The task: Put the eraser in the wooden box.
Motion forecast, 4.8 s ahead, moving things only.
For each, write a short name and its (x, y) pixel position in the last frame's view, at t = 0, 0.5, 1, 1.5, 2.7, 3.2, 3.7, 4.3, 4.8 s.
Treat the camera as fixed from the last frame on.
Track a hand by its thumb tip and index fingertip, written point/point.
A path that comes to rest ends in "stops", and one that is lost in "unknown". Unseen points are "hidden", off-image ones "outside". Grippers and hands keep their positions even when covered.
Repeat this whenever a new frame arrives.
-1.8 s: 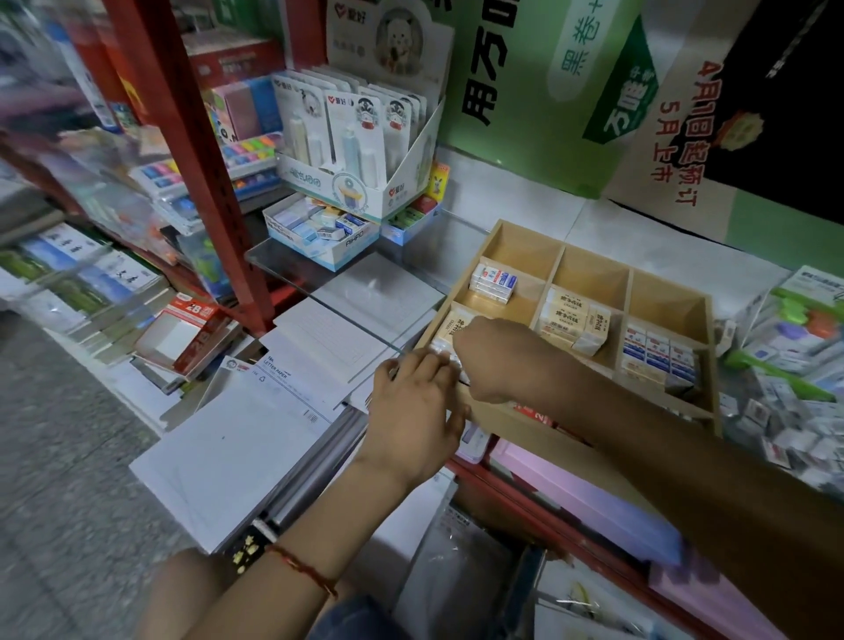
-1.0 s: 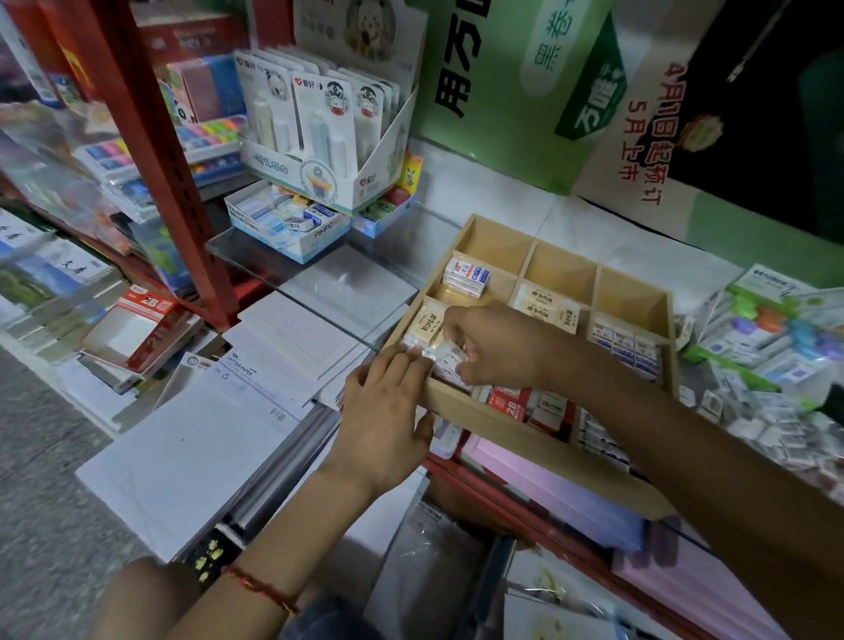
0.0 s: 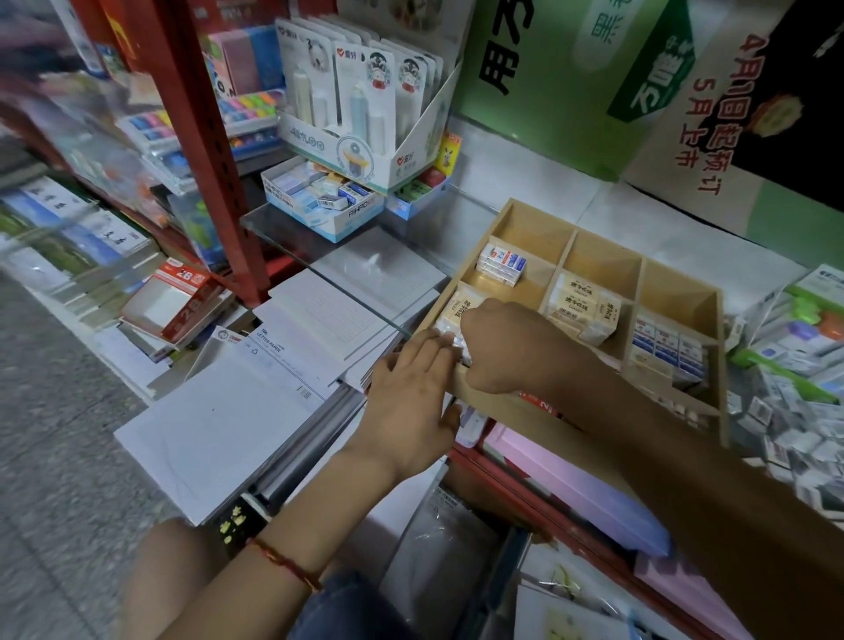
white wrapped eraser: (460, 344) (478, 353) (495, 363) hidden hidden hidden hidden hidden hidden
white wrapped eraser with barcode: hidden hidden hidden hidden (761, 377) (507, 353) (474, 354) (481, 360) (488, 365)
left hand: (464, 398)/(467, 337) (459, 400)/(467, 358) (472, 381)/(491, 345) (592, 431)/(583, 409) (648, 392)/(660, 360) (473, 339)/(493, 328) (435, 381)/(457, 347) (441, 392)/(456, 354) (463, 376)/(466, 312)
right hand: (463, 354)/(466, 342) (483, 355)/(487, 348) (651, 370)/(637, 380) outside/(818, 505) (781, 395)/(771, 368) (510, 355)/(505, 339) (478, 356)/(462, 339) (475, 351)/(462, 359) (687, 345)/(682, 329)

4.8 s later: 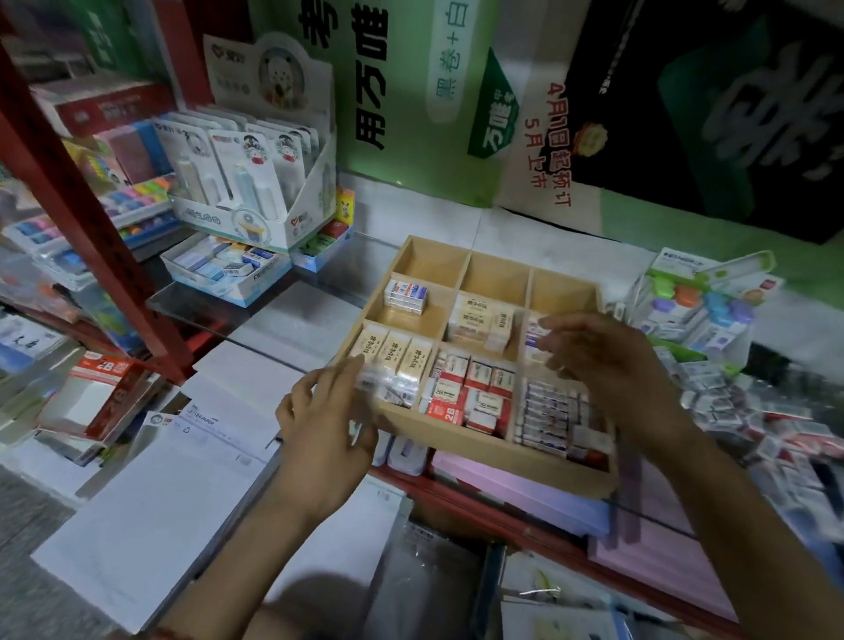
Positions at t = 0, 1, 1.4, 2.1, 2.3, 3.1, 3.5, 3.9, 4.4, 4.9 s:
left hand: (372, 409)/(364, 350) (372, 426)/(411, 397) (373, 394)/(403, 384) (354, 385)/(378, 379) (353, 386)/(372, 382) (394, 423)/(384, 403) (459, 434)/(453, 401) (459, 448)/(458, 399) (463, 436)/(467, 385) (469, 431)/(478, 400)
right hand: (545, 341)/(534, 329) (513, 378)/(502, 377) (424, 370)/(410, 370) (400, 386)/(384, 373) (393, 383)/(380, 372) (485, 368)/(461, 355) (494, 414)/(488, 389) (482, 406)/(480, 393) (499, 426)/(494, 411) (501, 425)/(500, 406)

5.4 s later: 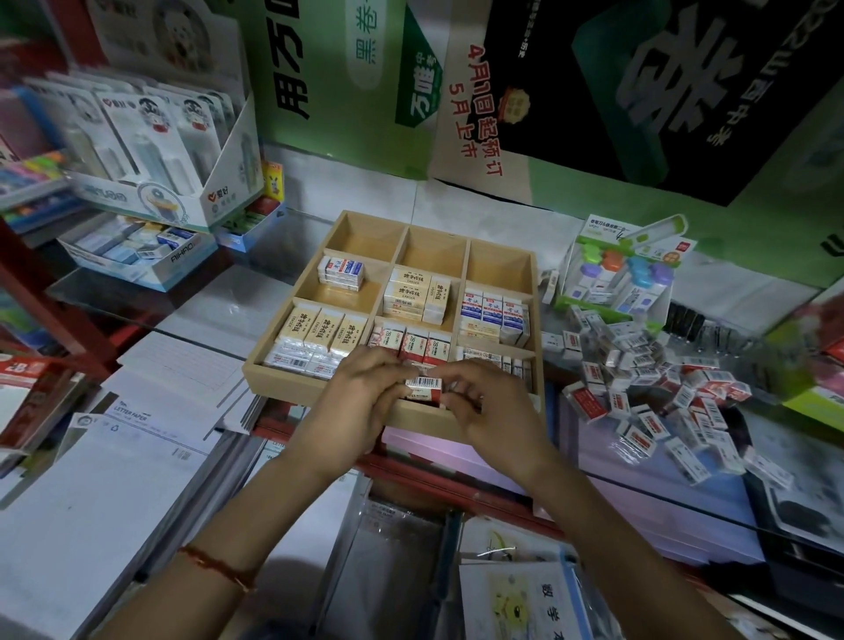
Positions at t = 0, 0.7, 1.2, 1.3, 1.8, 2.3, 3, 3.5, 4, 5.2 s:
red and white eraser: (423, 388) (424, 386) (425, 384) (433, 385) (427, 384) (425, 387) (438, 377) (425, 386) (416, 386) (420, 395)
left hand: (398, 386)/(413, 371) (403, 380)/(418, 365) (380, 385)/(405, 361) (372, 391)/(401, 368) (374, 396)/(397, 374) (379, 398)/(399, 377) (385, 402)/(400, 386) (379, 405)/(391, 394) (405, 386)/(411, 369) (403, 393)/(408, 392)
right hand: (445, 391)/(426, 368) (439, 391)/(431, 375) (439, 380)/(425, 362) (440, 381)/(429, 367) (433, 396)/(426, 384) (432, 399)/(419, 390) (439, 380)/(428, 372) (429, 391)/(420, 386) (423, 383)/(413, 373) (427, 393)/(423, 382)

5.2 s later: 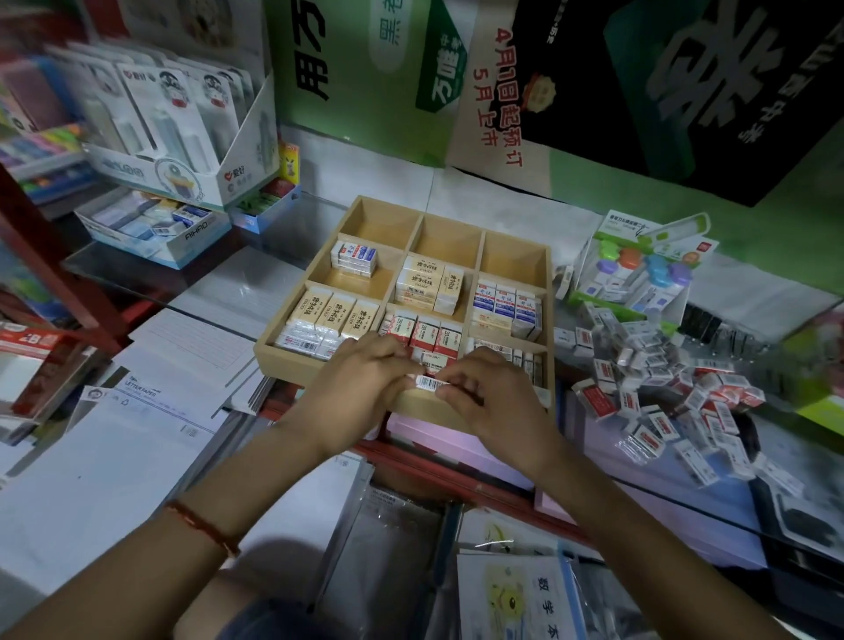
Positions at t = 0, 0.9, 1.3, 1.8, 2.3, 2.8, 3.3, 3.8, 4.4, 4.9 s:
left hand: (413, 380)/(418, 380) (403, 400)/(410, 379) (396, 397)/(405, 370) (402, 415)/(419, 387) (463, 407)/(472, 370) (494, 411)/(489, 409) (494, 425)/(501, 394) (476, 374)/(470, 351) (467, 374)/(455, 347) (466, 374)/(453, 348)
right hand: (437, 382)/(433, 371) (433, 425)/(442, 377) (452, 409)/(447, 379) (442, 408)/(436, 394) (599, 415)/(600, 398) (595, 418)/(596, 397) (643, 366)/(630, 367) (631, 343)/(621, 330) (527, 324)/(513, 306) (525, 330)/(527, 311)

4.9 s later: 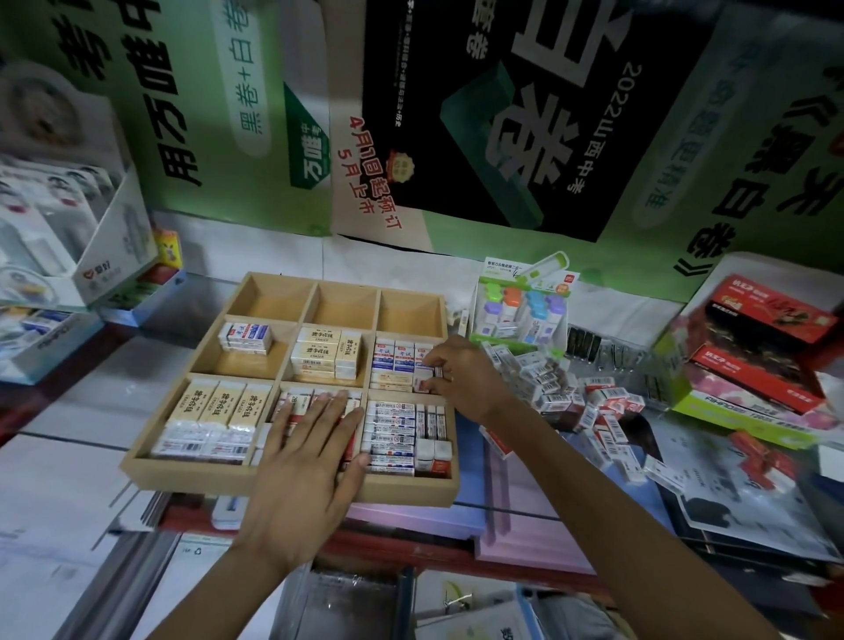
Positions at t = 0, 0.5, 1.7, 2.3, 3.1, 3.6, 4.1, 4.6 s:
left hand: (363, 443)/(355, 415) (362, 443)/(354, 414) (421, 394)/(400, 370) (420, 403)/(403, 376) (425, 412)/(417, 373) (442, 407)/(422, 385) (398, 402)/(406, 373) (403, 393)/(408, 369)
right hand: (425, 382)/(425, 362) (426, 376)/(410, 364) (427, 376)/(420, 366) (430, 379)/(433, 370) (475, 376)/(465, 356) (506, 378)/(492, 363) (497, 404)/(509, 394) (464, 359)/(468, 354)

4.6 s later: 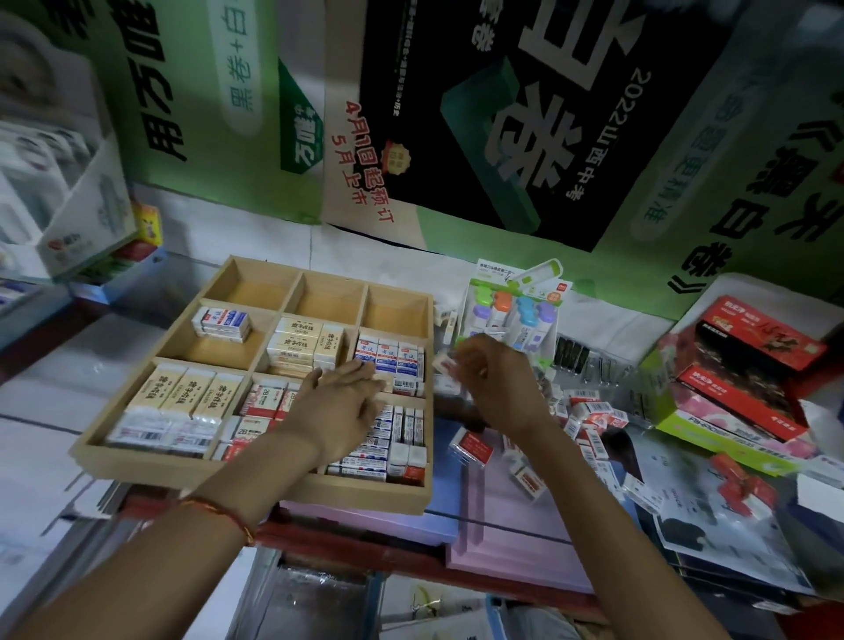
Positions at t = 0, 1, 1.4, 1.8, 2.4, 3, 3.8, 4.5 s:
small white sleeved eraser: (444, 364) (397, 386) (406, 394) (405, 383) (408, 391) stops
cream wrapped eraser: hidden hidden hidden hidden hidden hidden (406, 340) (354, 353)
left hand: (381, 394)/(389, 369) (392, 403)/(399, 363) (408, 408)/(401, 379) (405, 406)/(396, 363) (356, 393)/(364, 348) (320, 495)/(336, 451) (353, 489)/(349, 487) (332, 375)/(338, 337)
right hand: (447, 362)/(452, 358) (426, 405)/(411, 410) (414, 402)/(414, 402) (413, 405)/(419, 397) (455, 384)/(444, 368) (492, 386)/(479, 383) (402, 357)/(412, 338) (354, 362)/(355, 336)

